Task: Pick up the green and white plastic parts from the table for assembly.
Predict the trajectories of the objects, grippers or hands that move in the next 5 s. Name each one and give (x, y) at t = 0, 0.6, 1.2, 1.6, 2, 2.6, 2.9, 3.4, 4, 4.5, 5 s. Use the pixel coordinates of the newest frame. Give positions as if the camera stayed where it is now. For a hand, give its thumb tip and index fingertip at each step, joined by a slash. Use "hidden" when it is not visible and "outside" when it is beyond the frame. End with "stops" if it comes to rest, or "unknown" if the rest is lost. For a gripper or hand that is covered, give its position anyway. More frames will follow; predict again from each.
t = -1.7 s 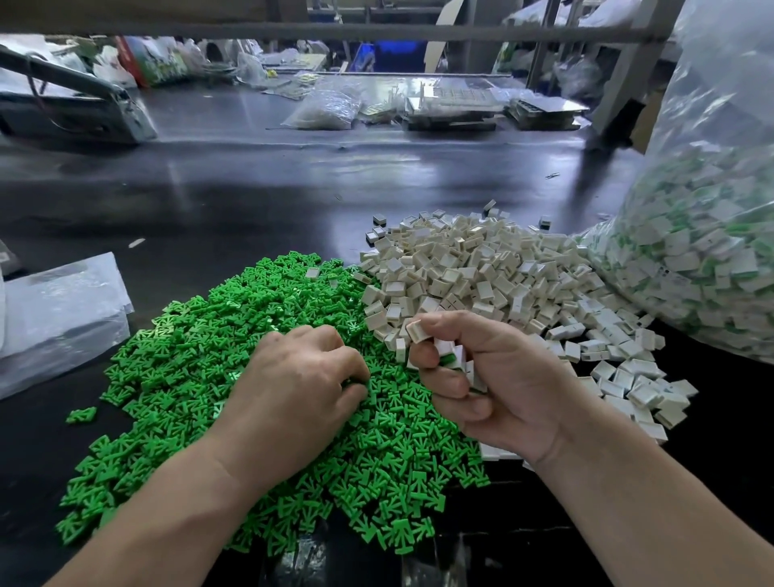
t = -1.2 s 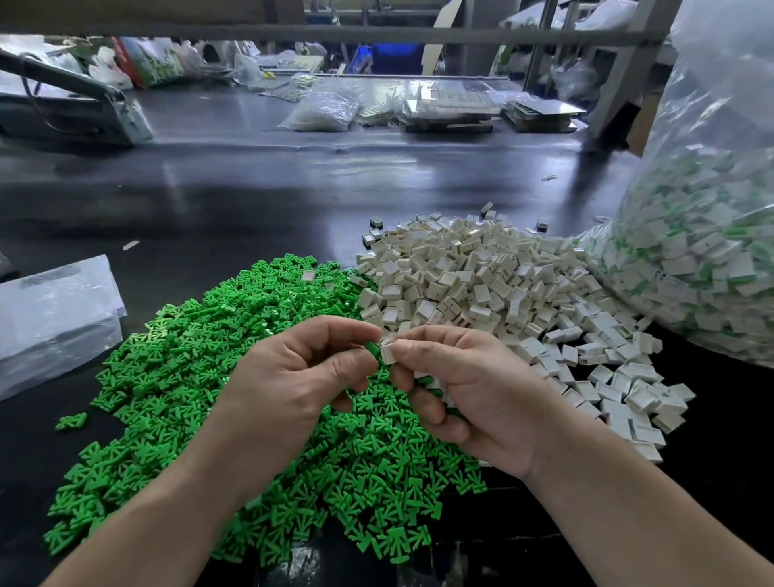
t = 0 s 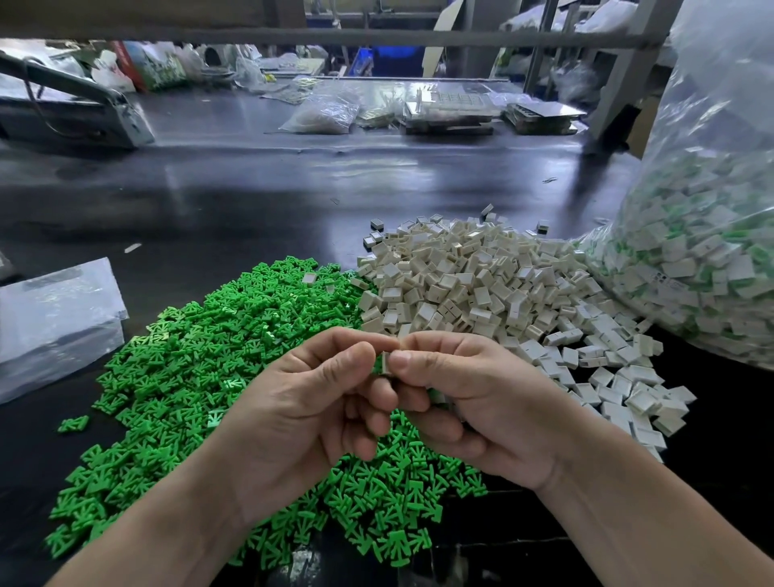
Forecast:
bunch of assembled green-and-white parts: (440, 399) (438, 400) (439, 389) (468, 356) (477, 354) (455, 378) (445, 398) (458, 374) (439, 387) stops
white plastic housing: (387, 362) (382, 358) (393, 344) hidden hidden hidden hidden hidden hidden hidden hidden
green plastic clip: (379, 362) (377, 359) (382, 344) hidden hidden hidden hidden hidden hidden hidden hidden
white plastic housing: hidden hidden hidden hidden (383, 370) (372, 348) (394, 341) (408, 338) (392, 349) stops
left hand: (384, 365)/(399, 349) (383, 359)/(395, 347) (381, 363)/(392, 334) (399, 377)/(395, 297) (377, 384)/(391, 357) (406, 361)/(382, 323) (428, 394)/(399, 318) (334, 367)/(320, 350) (363, 360)/(372, 342) (359, 350)/(378, 339) (368, 350)/(375, 348)
right hand: (390, 366)/(392, 378) (388, 360)/(382, 377) (392, 343)/(407, 377) (448, 294)/(450, 322) (445, 329)/(440, 309) (403, 336)/(407, 340) (383, 350)/(397, 378) (409, 342)/(416, 347) (392, 346)/(395, 359) (388, 347)/(393, 362) (387, 345)/(394, 366)

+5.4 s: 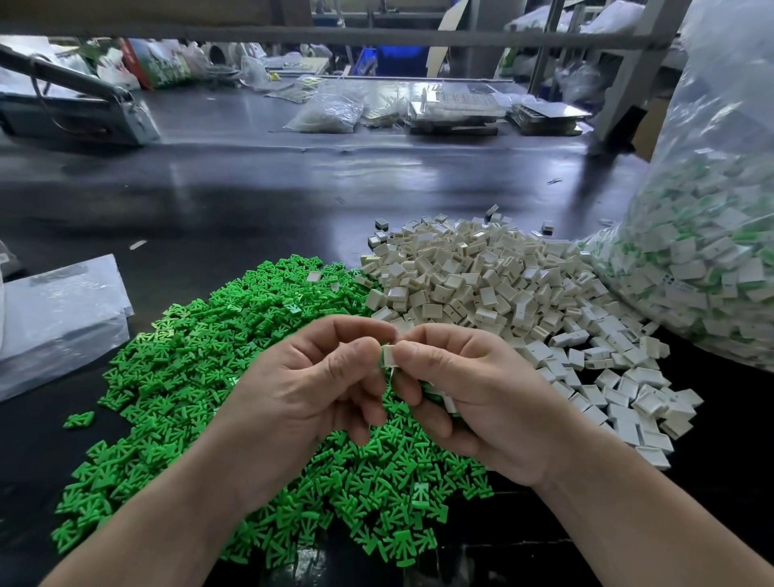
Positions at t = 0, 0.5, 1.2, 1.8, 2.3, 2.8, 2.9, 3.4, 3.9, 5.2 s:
bunch of assembled green-and-white parts: (440, 397) (448, 403) (446, 400) (442, 404) (450, 372) (466, 368) (460, 368) (466, 369) (441, 395) (467, 372)
white plastic housing: hidden hidden hidden hidden (367, 340) hidden hidden hidden (393, 353) (425, 327)
left hand: (387, 348)/(395, 335) (377, 341)/(419, 342) (383, 325)/(414, 329) (382, 339)/(408, 336) (362, 352)/(365, 302) (378, 361)/(378, 333) (382, 362)/(379, 345) (368, 337)/(369, 334) (395, 357)/(390, 342) (381, 392)/(376, 382)
right hand: (395, 353)/(391, 376) (396, 364)/(375, 373) (394, 347)/(373, 367) (384, 347)/(376, 376) (424, 339)/(412, 324) (424, 324)/(418, 329) (422, 328)/(416, 334) (429, 313)/(439, 339) (397, 337)/(387, 368) (422, 326)/(422, 335)

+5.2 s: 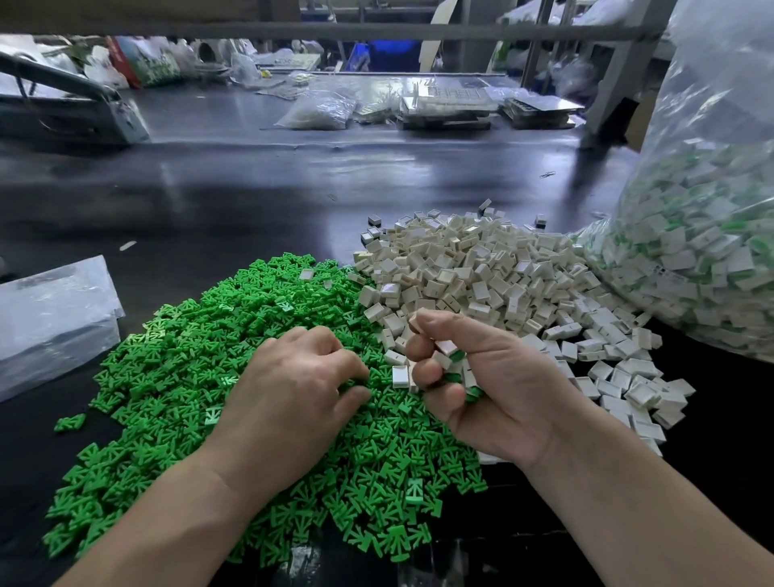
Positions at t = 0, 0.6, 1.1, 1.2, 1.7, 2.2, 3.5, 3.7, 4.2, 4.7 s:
bunch of assembled green-and-white parts: (458, 367) (431, 389) (427, 393) (428, 393) (429, 403) (428, 399) (484, 344) (479, 350) (442, 395) (454, 373)
white plastic housing: (416, 323) (389, 350) (383, 351) (383, 351) (380, 360) hidden hidden hidden hidden hidden
white plastic housing: hidden hidden hidden hidden hidden hidden hidden (392, 379) (384, 352) (409, 334)
left hand: (374, 389)/(369, 379) (358, 344)/(369, 343) (365, 345)/(372, 345) (365, 338)/(389, 330) (370, 338)/(406, 341) (385, 349)/(401, 332) (402, 398)/(406, 367) (403, 388)/(395, 380) (395, 365)/(386, 318) (373, 396)/(354, 368)
right hand: (412, 322)/(413, 331) (382, 346)/(383, 363) (380, 349)/(382, 376) (380, 348)/(378, 372) (382, 355)/(362, 368) (380, 342)/(356, 358) (450, 310)/(450, 297) (443, 321)/(440, 305) (384, 335)/(385, 353) (407, 334)/(415, 341)

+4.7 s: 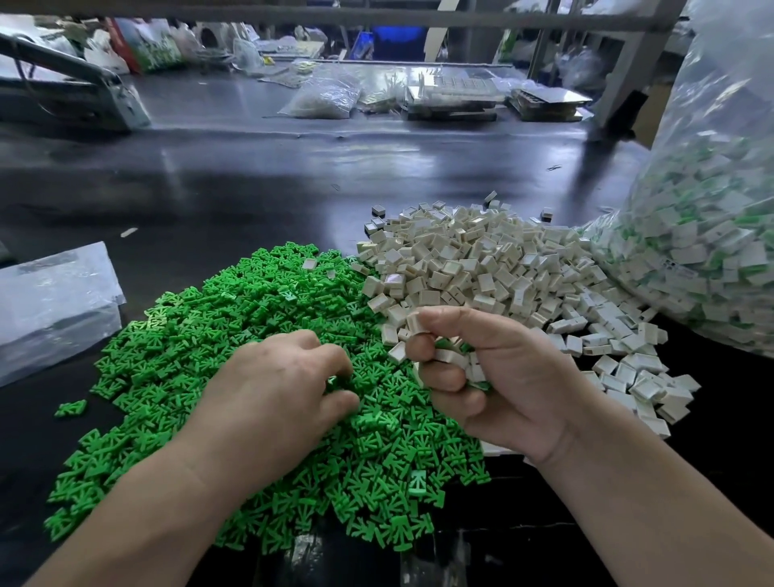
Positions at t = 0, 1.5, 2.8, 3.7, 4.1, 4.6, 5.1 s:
bunch of assembled green-and-white parts: (462, 363) (438, 380) (434, 395) (440, 376) (488, 333) (480, 350) (466, 362)
white plastic housing: (416, 323) (395, 339) (381, 346) (397, 331) hidden hidden hidden
green plastic clip: hidden (362, 338) (374, 347) (382, 329) hidden hidden hidden
left hand: (377, 386)/(358, 357) (360, 340)/(368, 326) (373, 332)/(410, 330) (370, 315)/(400, 312) (419, 378)/(438, 318) (399, 378)/(403, 371) (415, 367)/(402, 354)
right hand: (414, 323)/(422, 330) (388, 332)/(397, 348) (382, 341)/(363, 356) (391, 325)/(397, 357) (458, 281)/(453, 288) (438, 300)/(449, 307) (418, 316)/(431, 320)

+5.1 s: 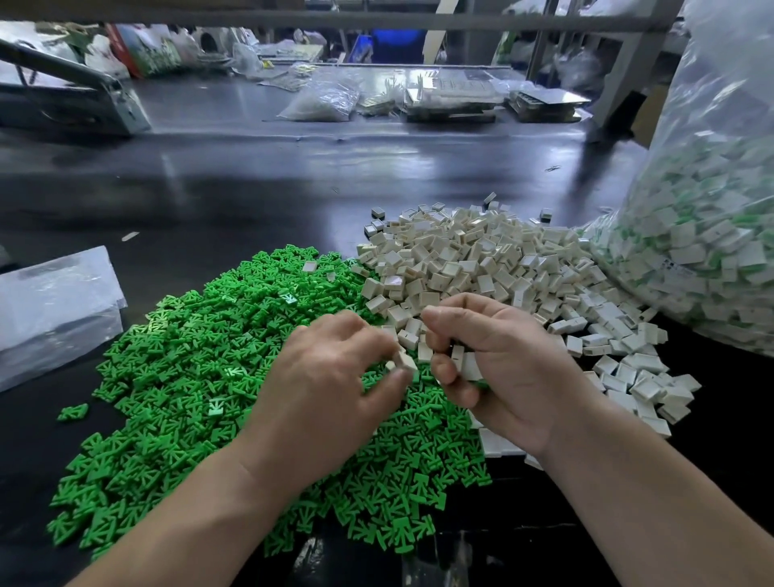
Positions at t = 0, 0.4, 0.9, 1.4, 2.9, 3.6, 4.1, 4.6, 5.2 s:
bunch of assembled green-and-white parts: (466, 363) (451, 375) (465, 364) (459, 367) (436, 395) (431, 397) (431, 398) (435, 385) (494, 335)
white plastic housing: (405, 362) (407, 326) (420, 323) (414, 322) (382, 345) hidden hidden (400, 339) hidden
green plastic clip: hidden hidden hidden hidden (376, 345) hidden hidden (388, 334) hidden
left hand: (415, 369)/(402, 356) (402, 349)/(392, 311) (394, 432)/(374, 367) (393, 433)/(398, 394) (380, 323)/(411, 321) (382, 337)/(400, 318) (372, 330)/(400, 319) (384, 348)/(389, 339) (409, 386)/(410, 353)
right hand: (417, 318)/(430, 321) (401, 325)/(405, 339) (421, 317)/(407, 309) (415, 327)/(408, 321) (381, 343)/(367, 367) (373, 332)/(368, 365) (369, 331)/(378, 372) (391, 337)/(398, 358) (459, 286)/(459, 286)

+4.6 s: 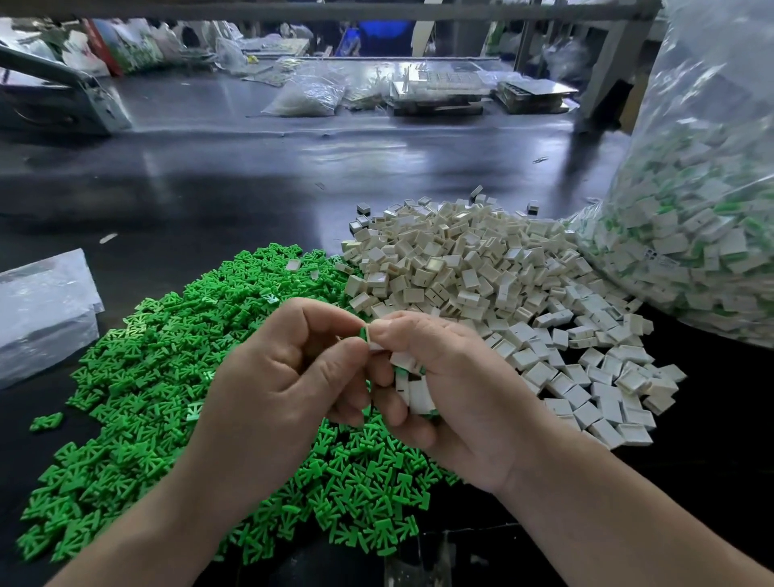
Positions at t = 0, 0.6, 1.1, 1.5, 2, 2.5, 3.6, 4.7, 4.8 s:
bunch of assembled green-and-white parts: (414, 385) (474, 332) (431, 379) (431, 373) (444, 361) (437, 369) (418, 392) (423, 395) (423, 396)
white plastic housing: hidden (384, 385) (360, 328) (377, 321) (396, 314) (388, 324) (363, 344) stops
green plastic clip: hidden hidden hidden hidden hidden (339, 393) (351, 341) (356, 347) (355, 346)
left hand: (360, 349)/(365, 339) (391, 385)/(393, 352) (365, 337)/(361, 322) (366, 342)/(352, 319) (359, 410)/(364, 375) (353, 405)/(359, 384) (330, 337)/(347, 332) (354, 344)/(385, 327) (352, 344)/(384, 326)
right hand: (368, 337)/(375, 358) (437, 282)/(438, 282) (376, 318)/(374, 339) (379, 323)/(381, 332) (394, 322)/(395, 313) (385, 330)/(389, 327) (356, 341)/(369, 358) (366, 344)/(343, 355) (364, 342)/(341, 351)

